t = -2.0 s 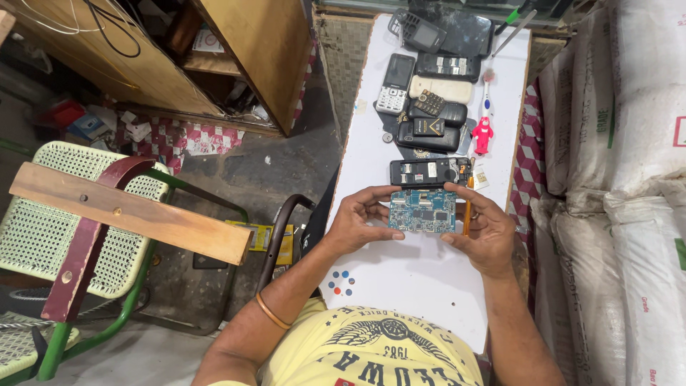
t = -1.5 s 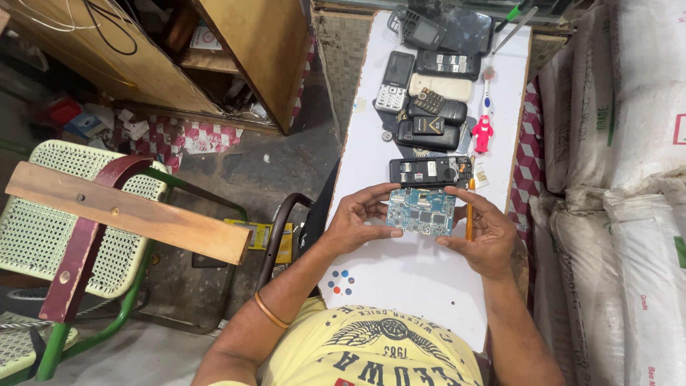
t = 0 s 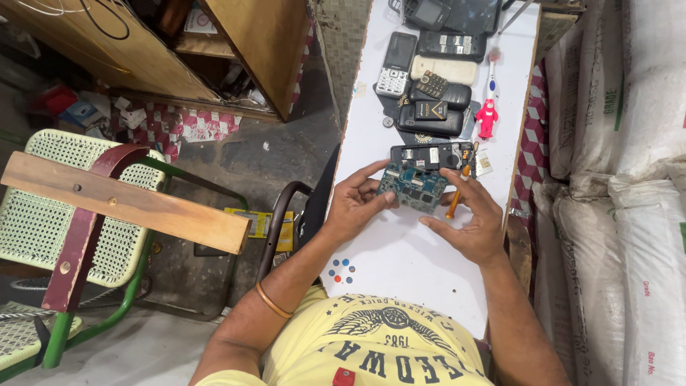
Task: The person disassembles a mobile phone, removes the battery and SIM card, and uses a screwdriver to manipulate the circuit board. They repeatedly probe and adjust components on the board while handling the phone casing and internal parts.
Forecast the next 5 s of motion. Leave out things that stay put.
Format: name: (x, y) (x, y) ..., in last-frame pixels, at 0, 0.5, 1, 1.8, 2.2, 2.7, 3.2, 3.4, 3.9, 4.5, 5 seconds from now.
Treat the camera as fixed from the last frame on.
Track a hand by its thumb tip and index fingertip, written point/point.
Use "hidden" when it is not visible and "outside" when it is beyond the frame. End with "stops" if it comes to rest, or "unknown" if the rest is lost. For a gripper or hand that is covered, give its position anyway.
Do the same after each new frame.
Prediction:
left hand: (390, 197)/(389, 160) (391, 197)/(396, 178) (400, 203)/(404, 192) (386, 185)/(385, 158) (387, 185)/(383, 153) (390, 193)/(392, 166) (392, 192)/(393, 165) (390, 190)/(393, 165) (400, 219)/(395, 166) (400, 223)/(395, 172) (399, 222)/(398, 171)
right hand: (422, 220)/(447, 172) (443, 196)/(444, 180) (444, 197)/(444, 190) (453, 194)/(449, 185) (448, 197)/(446, 187) (425, 220)/(447, 173) (416, 227)/(438, 172) (417, 226)/(440, 170) (423, 226)/(445, 177) stops

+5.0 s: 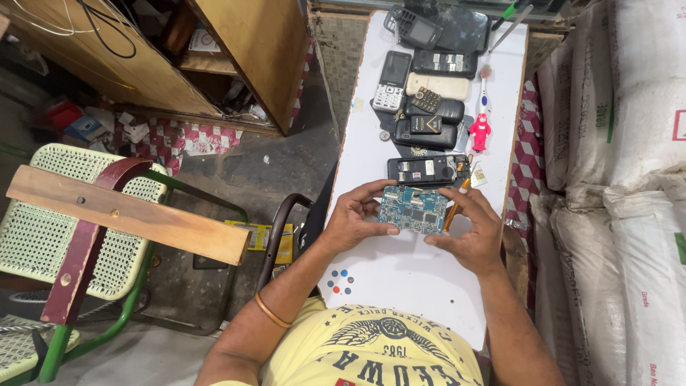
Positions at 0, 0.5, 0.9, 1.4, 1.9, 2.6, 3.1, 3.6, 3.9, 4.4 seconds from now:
left hand: (396, 233)/(395, 183) (395, 223)/(392, 177) (390, 207)/(394, 182) (390, 209)/(396, 187) (390, 213)/(395, 187) (390, 210)/(391, 178) (394, 226)/(393, 176) (393, 230)/(395, 184) (392, 229)/(393, 188) (389, 211)/(393, 192)
right hand: (423, 241)/(443, 191) (419, 236)/(442, 188) (415, 232)/(440, 182) (414, 235)/(434, 191) (417, 235)/(437, 193) (417, 234)/(444, 185) (424, 238)/(447, 186) (443, 234)/(451, 185) (441, 236)/(447, 187) (434, 231)/(451, 184)

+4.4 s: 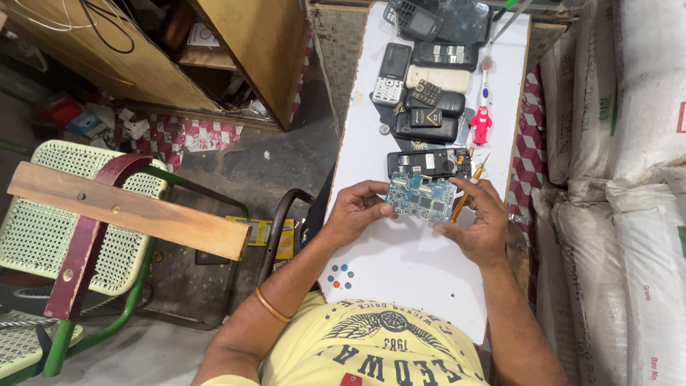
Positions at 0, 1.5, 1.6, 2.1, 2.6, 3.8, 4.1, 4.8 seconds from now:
blue-green circuit board: (421, 197) (405, 191) (403, 192) (407, 216) (410, 212) stops
orange-handled screwdriver: (468, 191) (432, 215) (431, 215) (448, 193) (435, 201) stops
left hand: (390, 209)/(394, 189) (373, 187)/(382, 163) (375, 186)/(383, 163) (384, 197)/(392, 189) (386, 201)/(386, 191) (413, 256)/(393, 182) (412, 260)/(398, 181) (414, 261)/(400, 182)
right hand: (436, 229)/(453, 181) (425, 220)/(426, 222) (423, 221)/(422, 220) (431, 214)/(431, 206) (426, 217)/(424, 221) (434, 214)/(432, 218) stops

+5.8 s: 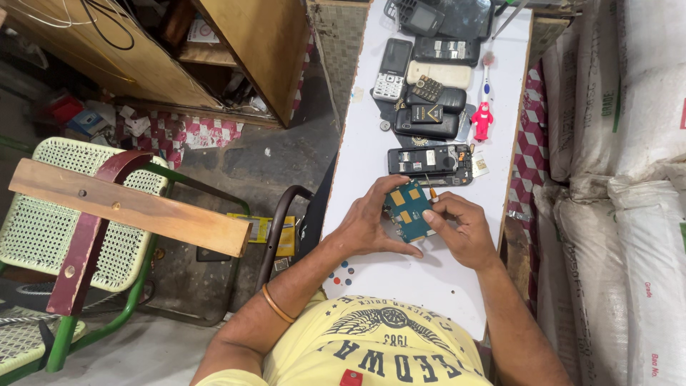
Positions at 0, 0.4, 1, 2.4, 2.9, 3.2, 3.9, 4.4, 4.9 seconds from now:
blue-green circuit board: (411, 210) (411, 209) (411, 213) (415, 203) (412, 206) (412, 206) (411, 205) (419, 199) (421, 200)
left hand: (416, 259)/(405, 178) (417, 256)/(403, 177) (414, 257)/(406, 182) (416, 246)/(411, 172) (410, 240)/(412, 177) (412, 240)/(415, 175) stops

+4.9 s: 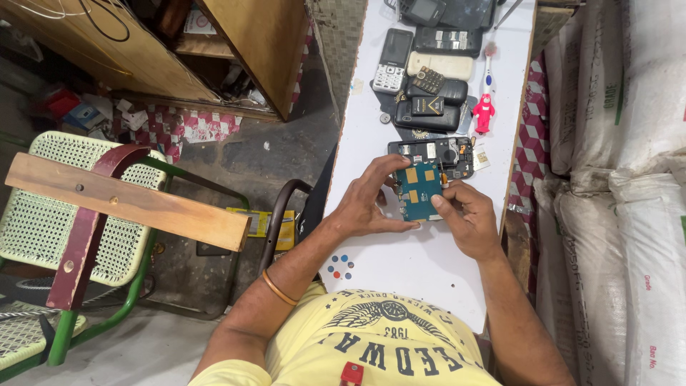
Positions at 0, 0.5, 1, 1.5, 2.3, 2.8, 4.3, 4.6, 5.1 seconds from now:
orange-handled screwdriver: (445, 180) (444, 180) (438, 181) (437, 184) (436, 185) (435, 185) (432, 188) stops
left hand: (414, 229)/(409, 160) (413, 231)/(411, 162) (414, 226)/(403, 153) (390, 175)/(390, 165) (387, 172)/(388, 165) (387, 172)/(389, 163) (389, 175)/(391, 166) (389, 175)/(389, 167) (388, 175)/(385, 168)
right hand: (436, 200)/(433, 204) (435, 201)/(433, 206) (430, 205)/(431, 211) (429, 204)/(427, 209) (426, 206)/(426, 210) (425, 205)/(426, 210) (422, 207)/(423, 211) stops

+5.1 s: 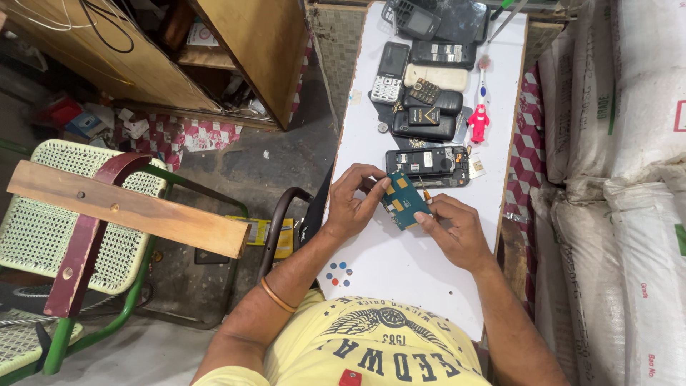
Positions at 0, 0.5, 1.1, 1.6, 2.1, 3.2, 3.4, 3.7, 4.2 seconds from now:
blue-green circuit board: (405, 199) (405, 200) (407, 200) (405, 206) (403, 205) (414, 189) (411, 184) (411, 184) (405, 193)
orange-handled screwdriver: (428, 197) (427, 199) (429, 197) (426, 201) (425, 201) (440, 188) (446, 185) (452, 192) (435, 212)
left hand: (386, 183)/(383, 176) (386, 182)/(385, 177) (387, 185)/(387, 172) (392, 187)/(390, 177) (392, 187)/(392, 174) (392, 185)/(391, 160) (387, 181)/(389, 161) (390, 185)/(390, 160) (406, 198)/(401, 158)
right hand: (419, 217)/(418, 218) (419, 218)/(419, 218) (419, 216)/(420, 216) (419, 219)/(420, 222) (418, 219)/(421, 224) (429, 207)/(428, 216) (432, 206)/(431, 208) (429, 210)/(437, 205) (411, 232)/(424, 222)

